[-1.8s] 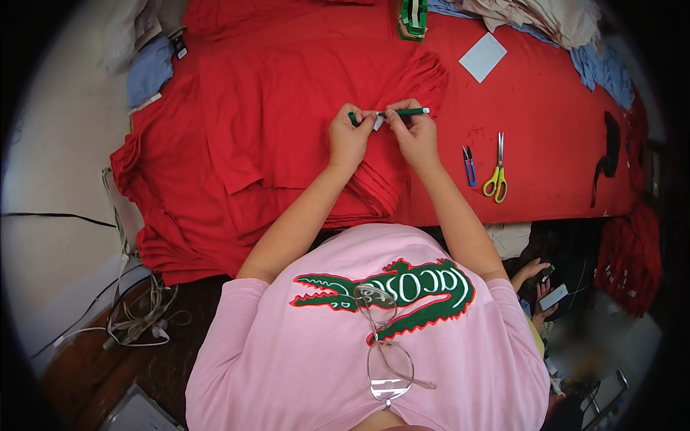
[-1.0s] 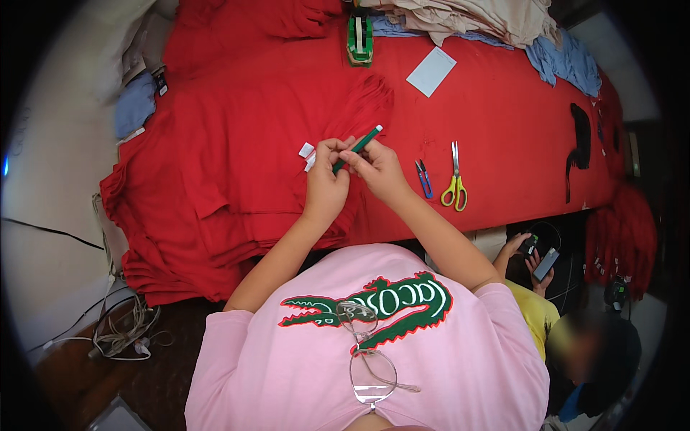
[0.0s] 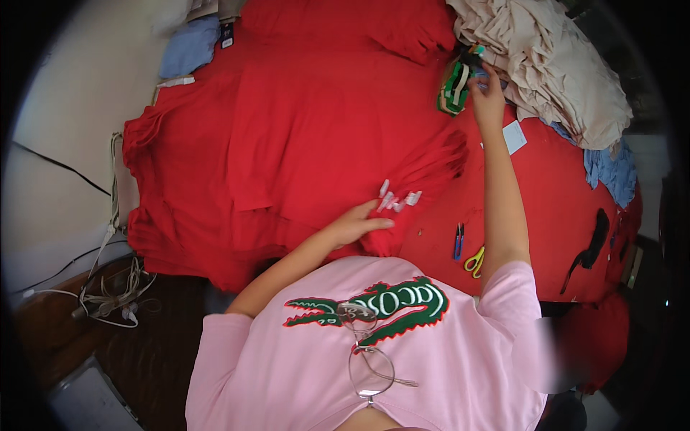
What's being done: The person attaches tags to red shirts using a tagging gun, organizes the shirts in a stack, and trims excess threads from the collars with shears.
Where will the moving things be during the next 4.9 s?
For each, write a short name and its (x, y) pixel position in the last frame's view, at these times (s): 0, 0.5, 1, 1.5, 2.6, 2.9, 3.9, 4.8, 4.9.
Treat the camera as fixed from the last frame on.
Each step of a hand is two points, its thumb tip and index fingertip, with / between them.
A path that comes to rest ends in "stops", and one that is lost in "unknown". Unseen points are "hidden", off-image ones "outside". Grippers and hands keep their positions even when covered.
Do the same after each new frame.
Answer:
yellow-handled scissors: (478, 256) (478, 256) (478, 256) (478, 256) (478, 256) (493, 257) (500, 256) stops
blue thread snips: (458, 242) (458, 242) (458, 242) (458, 242) (458, 242) (458, 242) (458, 242) (458, 242) (486, 248)
stack of red shirts: (334, 167) (345, 165) (335, 178) (354, 172) (388, 198) (379, 198) (375, 189) (384, 204) (367, 266)
red shirt: (334, 140) (342, 138) (339, 152) (363, 146) (386, 164) (381, 163) (376, 153) (379, 163) (389, 162)
left hand: (389, 224)/(390, 208) (339, 202)/(341, 174) (201, 209)/(197, 195) (231, 174)/(222, 153) (281, 207)/(270, 183) (284, 206)/(275, 181) (287, 176)/(280, 160) (289, 196)/(281, 176) (284, 206)/(286, 193)
right hand: (468, 82)/(479, 68) (430, 218)/(439, 195) (469, 262)/(477, 256) (437, 218)/(460, 216) (487, 236)/(487, 233) (497, 251)/(498, 248) (460, 282)/(478, 254) (500, 254)/(508, 244) (487, 251)/(496, 245)

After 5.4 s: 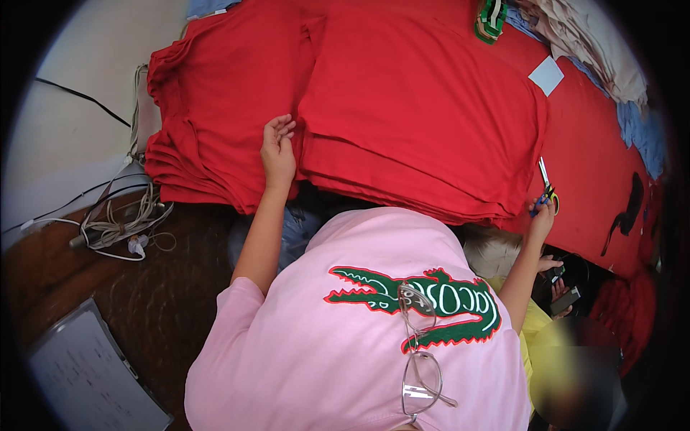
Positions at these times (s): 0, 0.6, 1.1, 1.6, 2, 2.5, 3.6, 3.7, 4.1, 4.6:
blue thread snips: (540, 203) (531, 193) (586, 160) (532, 213) (535, 224) (544, 198) (314, 152) (319, 146) hidden hidden
red shirt: (420, 97) (416, 102) (420, 27) stops
red shirt: hidden hidden (431, 129) (415, 123) (419, 128) (419, 125) (410, 123) stops
left hand: (284, 133)/(284, 116) (293, 108)/(294, 112) (314, 57)/(320, 50) (294, 162)/(298, 156) (302, 159)/(299, 158) (286, 165)/(288, 166) (297, 167)/(294, 167) (303, 178)/(301, 174) (323, 183)/(316, 171) (316, 149)/(309, 151)
right hand: (540, 198)/(540, 195) (522, 188)/(527, 191) (572, 146)/(568, 144) (524, 205)/(524, 199) (526, 217)/(524, 215) (535, 192)/(536, 185) (313, 158)/(321, 155) (317, 150)/(325, 151) (559, 414)/(534, 415) outside

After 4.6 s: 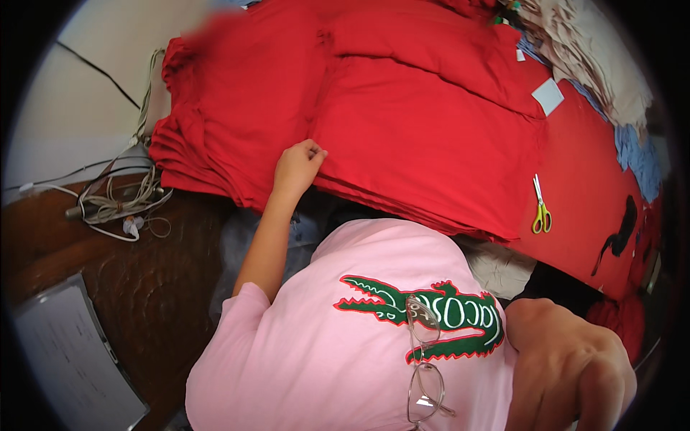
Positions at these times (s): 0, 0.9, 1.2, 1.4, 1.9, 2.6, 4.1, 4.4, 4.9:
blue thread snips: hidden (602, 247) (530, 239) (541, 235) (579, 199) (529, 260) (537, 212) stops
red shirt: (420, 135) (417, 138) (426, 142) (425, 142) (449, 65) stops
red shirt: hidden hidden hidden hidden (430, 148) (432, 150) (433, 150) (438, 138) (444, 134)
left hand: (325, 151)/(318, 153) (312, 154)/(298, 153) (309, 152)/(298, 158) (299, 142)/(292, 151) (338, 84)/(336, 81) (363, 163)/(352, 132) (407, 194)/(408, 191) (397, 132)/(386, 113) (457, 181)/(453, 157)
right hand: (564, 426)/outside (569, 225)/(564, 213) (510, 230)/(513, 235) (517, 227)/(519, 235) (563, 184)/(556, 184) (511, 244)/(512, 257) (539, 224)/(545, 222) (532, 231)/(541, 228) (531, 219)/(527, 216)

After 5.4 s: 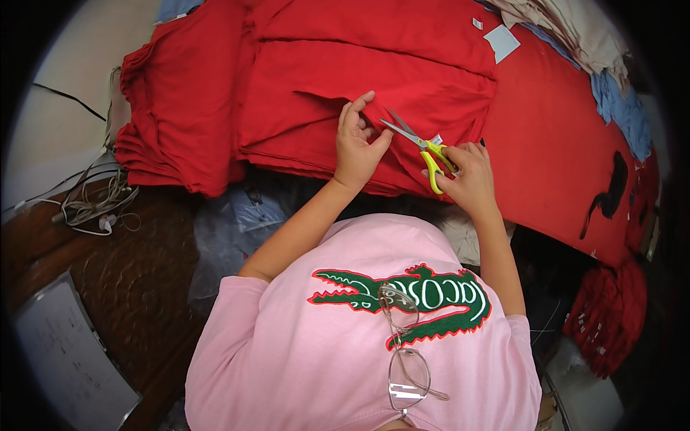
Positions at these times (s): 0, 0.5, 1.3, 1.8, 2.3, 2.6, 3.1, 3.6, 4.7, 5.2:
yellow-handled scissors: (425, 147) (413, 143) (406, 141) (397, 137) (394, 138) (383, 132) (376, 132) (374, 133) (439, 154) (462, 186)
red shirt: (372, 84) (368, 80) (365, 81) (361, 79) (360, 81) (356, 82) (352, 82) (348, 84) (353, 108) (352, 112)
left hand: (390, 132)/(374, 95) (389, 135)/(367, 90) (380, 133)/(350, 88) (373, 131)/(340, 89) (358, 125)/(326, 91) (361, 131)/(326, 92) (353, 129)/(315, 96) (350, 134)/(306, 99) (254, 132)/(258, 120) (241, 133)/(246, 123)
right hand: (429, 173)/(445, 157) (418, 169)/(434, 157) (409, 167)/(424, 154) (400, 165)/(420, 152) (399, 164)/(414, 153) (392, 157)/(406, 144) (384, 158)/(399, 146) (384, 156)/(403, 150) (431, 176)/(441, 172) (442, 185)/(463, 182)

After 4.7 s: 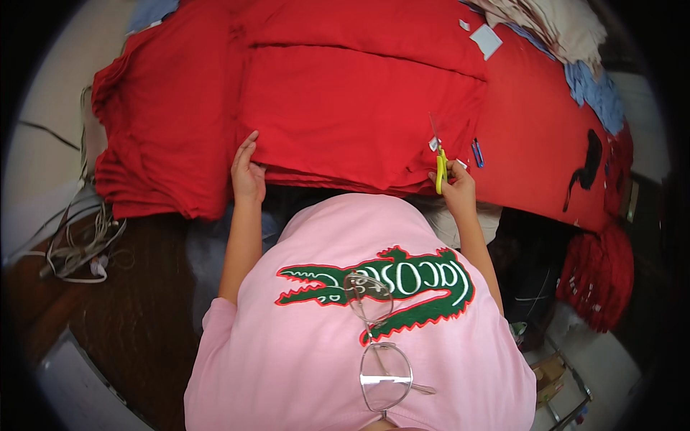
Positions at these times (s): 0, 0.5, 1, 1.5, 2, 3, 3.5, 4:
yellow-handled scissors: (440, 154) (463, 183) (491, 191) (581, 124) (449, 174) (474, 160) (437, 164) (432, 158)
red shirt: (350, 113) (352, 118) (361, 120) (386, 29) stops
red shirt: hidden hidden hidden (367, 120) (369, 121) (388, 112) (388, 107) (400, 101)
left hand: (251, 145)/(253, 132) (234, 147)/(237, 136) (238, 152)/(239, 140) (248, 10)/outside (356, 185)/(357, 175) (326, 96)/(322, 91) (406, 141)/(403, 120) (414, 150)/(403, 105)
right hand: (432, 174)/(440, 170) (444, 182)/(462, 178) (475, 197)/(479, 195) (551, 106)/(554, 105) (453, 191)/(462, 179) (472, 182)/(467, 176) (445, 188)/(449, 178) (441, 187)/(449, 168)

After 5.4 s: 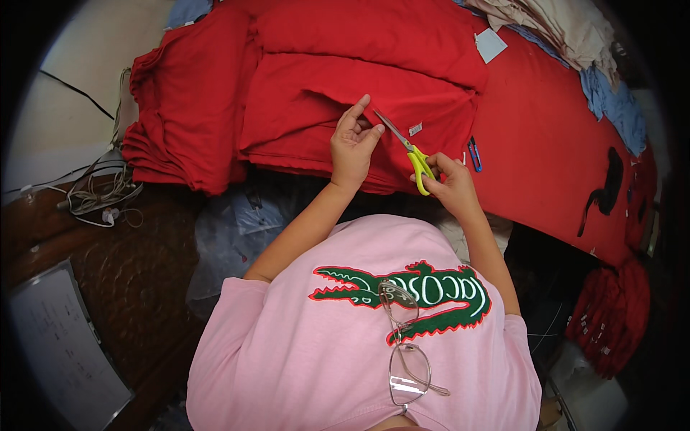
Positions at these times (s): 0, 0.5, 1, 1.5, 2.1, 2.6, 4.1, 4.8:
yellow-handled scissors: (412, 151) (409, 146) (401, 144) (399, 146) (391, 144) (385, 139) (368, 140) (510, 133)
red shirt: (367, 88) (364, 87) (360, 87) (360, 86) (351, 88) (347, 87) (334, 93) (352, 105)
left hand: (383, 133)/(362, 96) (382, 136)/(361, 98) (381, 139)/(355, 98) (372, 133)/(345, 98) (362, 133)/(335, 99) (364, 136)/(331, 100) (346, 142)/(307, 111) (341, 158)/(328, 127)
right hand: (419, 179)/(428, 169) (416, 175)/(424, 163) (409, 172)/(419, 160) (407, 172)/(416, 163) (399, 171)/(411, 162) (394, 166)/(402, 157) (381, 162)/(390, 153) (506, 146)/(514, 153)

